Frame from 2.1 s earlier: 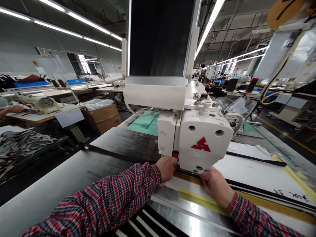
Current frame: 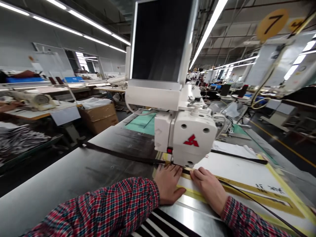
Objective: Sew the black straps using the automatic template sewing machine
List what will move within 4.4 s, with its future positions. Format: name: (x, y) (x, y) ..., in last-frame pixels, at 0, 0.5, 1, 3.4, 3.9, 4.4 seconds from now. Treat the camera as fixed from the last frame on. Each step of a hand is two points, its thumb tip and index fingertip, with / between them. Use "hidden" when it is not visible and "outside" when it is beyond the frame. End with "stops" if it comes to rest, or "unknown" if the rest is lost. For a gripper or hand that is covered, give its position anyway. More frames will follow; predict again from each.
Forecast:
black fabric strap: (222, 182) (227, 184) (227, 184) hidden (211, 175) (208, 176)
white sewing template with yellow tape: (222, 176) (225, 176) (222, 175) hidden (206, 170) (205, 167)
right hand: (195, 180)/(191, 175) (209, 182)/(204, 176) (214, 184)/(207, 176) unknown

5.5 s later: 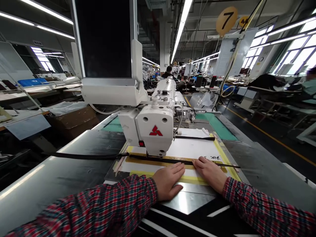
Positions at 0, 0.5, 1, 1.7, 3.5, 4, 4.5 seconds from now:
black fabric strap: (181, 162) (180, 160) (171, 160) (154, 158) (152, 155) (150, 158) (147, 161)
white sewing template with yellow tape: (176, 156) (176, 154) (168, 156) (153, 153) (151, 149) (151, 152) (151, 154)
left hand: (181, 187)/(185, 169) (157, 175)/(159, 159) (147, 173)/(150, 158) (130, 167)/(137, 157) (188, 176)/(187, 159) unknown
right hand: (197, 167)/(196, 166) (198, 166)/(194, 165) (189, 165)/(186, 165) (173, 164)/(173, 165) (191, 165)/(188, 163) unknown

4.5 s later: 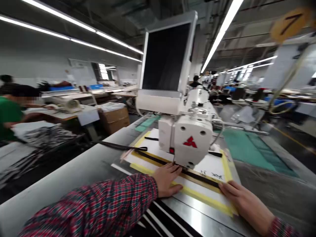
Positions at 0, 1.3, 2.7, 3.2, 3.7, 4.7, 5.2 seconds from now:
black fabric strap: (175, 169) (158, 159) (102, 151) (121, 161) (138, 153) stops
black fabric strap: hidden hidden hidden hidden (186, 211) (239, 188) (240, 187)
white sewing template with yellow tape: (178, 163) (162, 155) (232, 182) stops
left hand: (183, 189)/(184, 171) (162, 177)/(167, 162) (147, 159)/(147, 155) (107, 152)/(102, 147) (168, 213)/(173, 198) (175, 164)/(178, 162) unknown
right hand: (229, 196)/(218, 188) (204, 182)/(196, 177) unknown

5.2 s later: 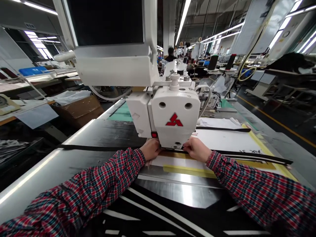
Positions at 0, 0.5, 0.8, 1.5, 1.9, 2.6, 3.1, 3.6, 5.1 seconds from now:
black fabric strap: (220, 153) (222, 155) (220, 158) (221, 156) (222, 158) (222, 157) (210, 155) (198, 153) (199, 152)
white sewing template with yellow tape: (215, 148) (215, 148) (215, 151) (212, 149) (213, 150) (211, 148) (200, 147) (189, 145) (188, 144)
right hand: (186, 148)/(178, 149) (180, 155)/(173, 154) (178, 156)/(176, 155) (191, 157)/(189, 156) (202, 159)/(201, 158) (204, 158)/(202, 157) (192, 157)/(192, 158) (183, 156)/(183, 157) (213, 160)/(213, 160)

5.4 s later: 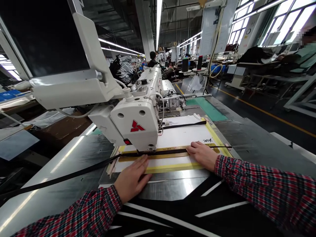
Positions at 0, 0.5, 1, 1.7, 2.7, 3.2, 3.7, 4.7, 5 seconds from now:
black fabric strap: (175, 151) (172, 152) (162, 153) (148, 154) (143, 154) (145, 154) (142, 154) (129, 156) (121, 157)
white sewing template with yellow tape: (168, 145) (166, 147) (157, 148) (145, 149) (143, 148) (144, 149) (143, 148) (131, 150) (126, 150)
left hand: (153, 174)/(154, 159) (151, 172)/(149, 154) (138, 172)/(140, 155) (121, 171)/(127, 155) (175, 168)/(172, 152) (185, 167)/(183, 151) (160, 176)/(162, 159) (138, 172)/(141, 156) (131, 171)/(136, 157)
right hand: (191, 155)/(192, 155) (189, 156)/(189, 156) (178, 157)/(178, 157) (164, 158)/(164, 157) (186, 155)/(180, 151) (189, 154)/(184, 150) (189, 154)/(185, 153) (176, 156)/(174, 155) (169, 156)/(168, 155)

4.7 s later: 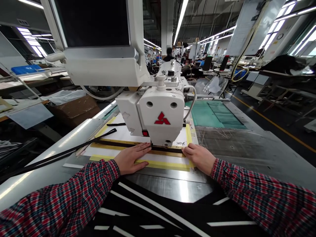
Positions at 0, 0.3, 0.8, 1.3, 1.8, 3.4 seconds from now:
black fabric strap: (141, 146) (133, 146) (127, 145) (131, 148) (102, 147) (92, 148)
black fabric strap: hidden hidden hidden hidden (143, 200) (214, 155)
white sewing template with yellow tape: (142, 141) (137, 140) (131, 140) (135, 141) stops
left hand: (147, 163)/(152, 148) (140, 162)/(146, 148) (133, 158)/(140, 147) (114, 145)/(114, 139) (88, 145)/(92, 143) (154, 144)/(161, 137)
right hand: (187, 155)/(185, 154) (179, 154)/(178, 153) (172, 154)/(170, 154) (170, 173)/(163, 169) (141, 222)/(143, 201) (175, 148)/(168, 146)

